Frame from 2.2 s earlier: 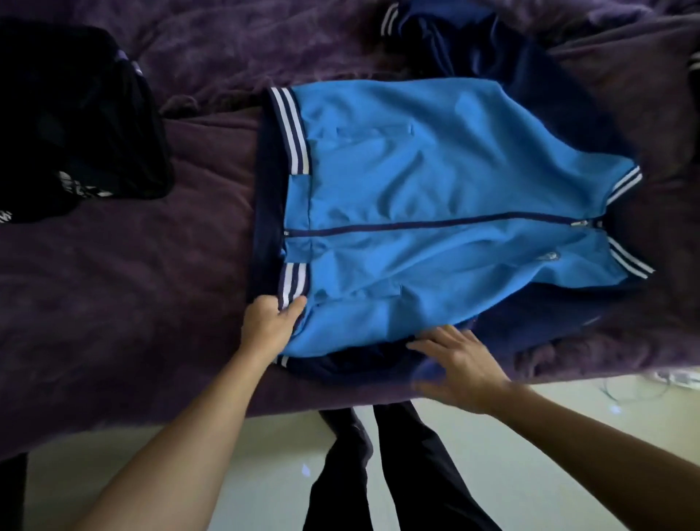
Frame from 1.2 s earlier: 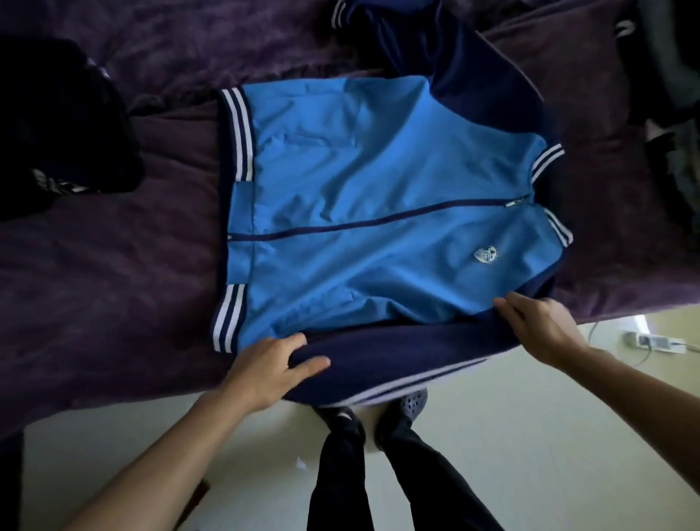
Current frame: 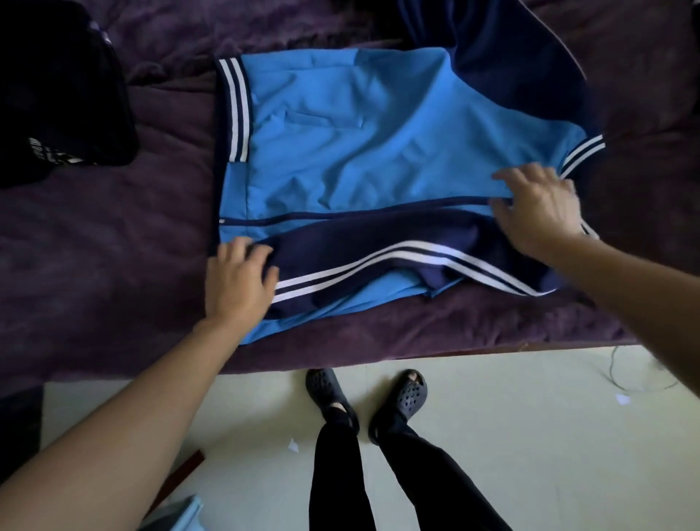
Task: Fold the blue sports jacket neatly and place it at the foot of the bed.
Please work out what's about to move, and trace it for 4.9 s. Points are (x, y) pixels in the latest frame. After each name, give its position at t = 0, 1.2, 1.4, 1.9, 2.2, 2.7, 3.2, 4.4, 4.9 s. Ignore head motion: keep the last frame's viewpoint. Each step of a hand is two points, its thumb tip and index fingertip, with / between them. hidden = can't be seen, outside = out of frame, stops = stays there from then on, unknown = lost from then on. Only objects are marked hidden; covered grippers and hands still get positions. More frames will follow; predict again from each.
blue sports jacket with navy sleeves: (399, 186) (397, 148) (386, 132) (379, 131) (397, 130) (400, 98) (410, 89) (375, 113) (339, 112)
left hand: (275, 271)/(267, 250) (246, 188)/(256, 186) (223, 182)/(239, 184) (275, 90)/(270, 68) (286, 97)/(283, 83) outside (300, 32)/(276, 23) (317, 161)/(312, 146) (323, 148)/(333, 125)
right hand: (492, 202)/(496, 177) (419, 261)/(412, 231) (458, 194)/(454, 194) (445, 82)/(451, 71) (499, 14)/outside (446, 89)/(424, 65) (488, 88)/(476, 69) (477, 75)/(503, 40) (454, 120)/(457, 109)

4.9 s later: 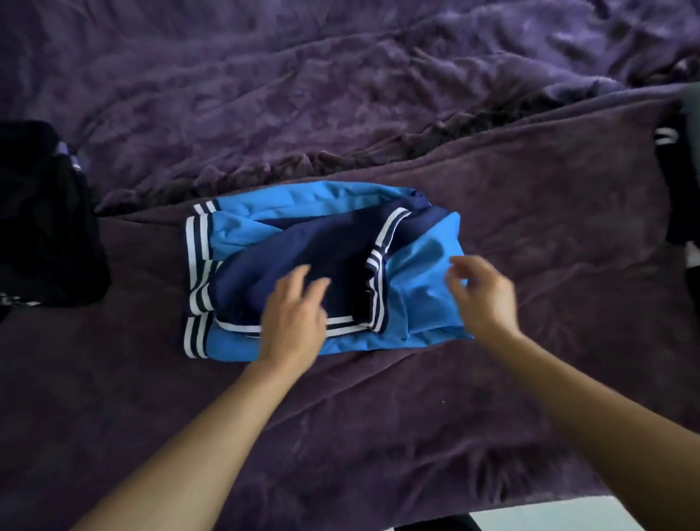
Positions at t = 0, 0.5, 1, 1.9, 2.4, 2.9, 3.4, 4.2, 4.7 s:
blue sports jacket with navy sleeves: (328, 268) (328, 257) (254, 258) (257, 274) (253, 325) (470, 480) hidden outside outside
left hand: (313, 308)/(322, 281) (352, 293)/(355, 268) (116, 331)/(130, 310) (224, 236)/(209, 222) (246, 295)/(221, 271) (446, 398)/(407, 344) unknown
right hand: (446, 275)/(448, 260) (413, 258)/(425, 250) (181, 291)/(209, 253) (281, 241)/(300, 202) (300, 288)/(315, 245) (543, 392)/(571, 347) unknown

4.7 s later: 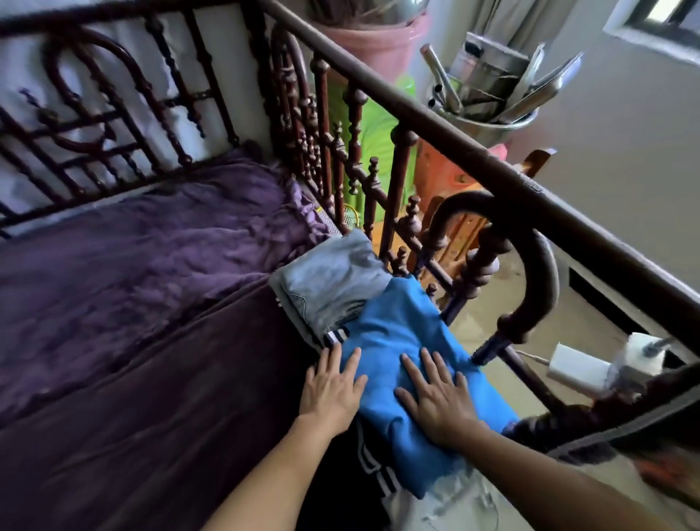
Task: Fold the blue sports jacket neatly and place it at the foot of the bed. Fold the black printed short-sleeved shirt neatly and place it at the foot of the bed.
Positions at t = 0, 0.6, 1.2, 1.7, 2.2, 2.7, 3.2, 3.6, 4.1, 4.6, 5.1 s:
left hand: (362, 373)/(354, 342) outside unknown
right hand: (397, 386)/(406, 352) (172, 456)/(180, 431) outside outside outside outside outside outside outside outside unknown

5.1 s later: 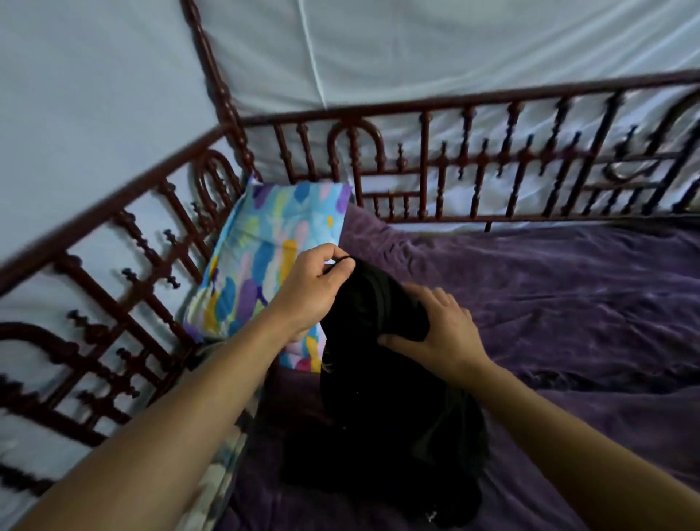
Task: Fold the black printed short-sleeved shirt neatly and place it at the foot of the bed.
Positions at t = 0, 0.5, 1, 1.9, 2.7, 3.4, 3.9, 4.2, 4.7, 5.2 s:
black printed shirt: (388, 400) (355, 375) (419, 405) (451, 431) (348, 448) (551, 497) outside outside outside outside
left hand: (351, 261)/(350, 273) (266, 233)/(211, 272) (271, 270)/(228, 284) (307, 258)/(339, 254) (251, 340)/(203, 323) (464, 278)/(457, 289) outside outside (593, 442)/(579, 434) (538, 387)/(529, 380)
right hand: (384, 337)/(400, 290) (401, 287)/(410, 286) (595, 296)/(644, 296) outside (549, 419)/(528, 437) outside outside outside outside outside

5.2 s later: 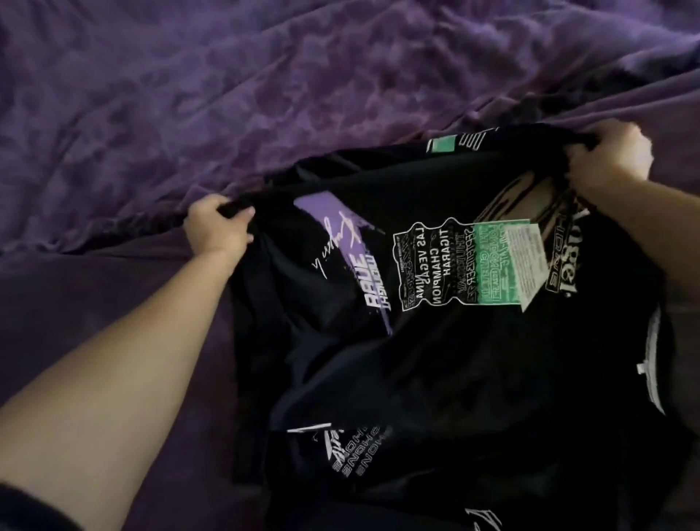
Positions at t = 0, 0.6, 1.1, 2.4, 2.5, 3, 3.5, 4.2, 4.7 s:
black printed shirt: (448, 334) (450, 360) (444, 391) (443, 454) (442, 433) (438, 386) (442, 456) (450, 327) (447, 331)
left hand: (249, 209)/(236, 201) (286, 485)/(275, 479) (237, 469)/(239, 473) (265, 516)/(253, 485) (227, 487)/(217, 460) (294, 496)/(310, 461) outside (301, 227)/(282, 200) (302, 226)/(305, 214)
right hand: (577, 150)/(582, 137) (453, 515)/(446, 468) (498, 513)/(487, 489) (561, 507)/(568, 484) (559, 476)/(569, 445) (510, 514)/(497, 463) outside (552, 198)/(573, 175) (548, 249)/(531, 230)

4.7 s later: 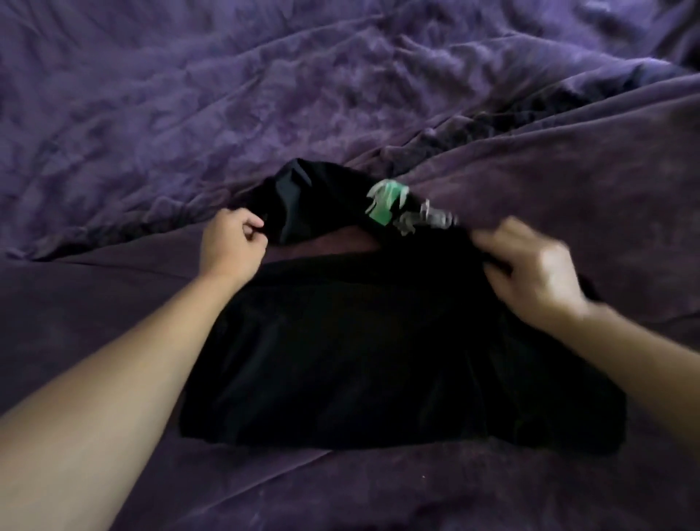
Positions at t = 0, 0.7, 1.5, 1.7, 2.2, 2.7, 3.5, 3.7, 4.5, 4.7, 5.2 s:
black printed shirt: (394, 339) (385, 376) (360, 384) (311, 366) (316, 356) (227, 372) (252, 352) (241, 359) outside outside hidden
left hand: (257, 234)/(261, 224) (194, 338)/(217, 287) (300, 388)/(303, 365) (273, 403)/(274, 378) (322, 429)/(344, 386) (90, 445)/(110, 425) (242, 316)/(224, 274) (221, 321)/(196, 288) outside/(448, 480) outside unknown
right hand: (487, 257)/(471, 239) (503, 384)/(472, 365) (525, 372)/(527, 342) (326, 393)/(348, 349) (414, 362)/(429, 347) (159, 401)/(185, 373) (273, 363)/(295, 319) (258, 369)/(300, 328) outside/(652, 503) outside unknown

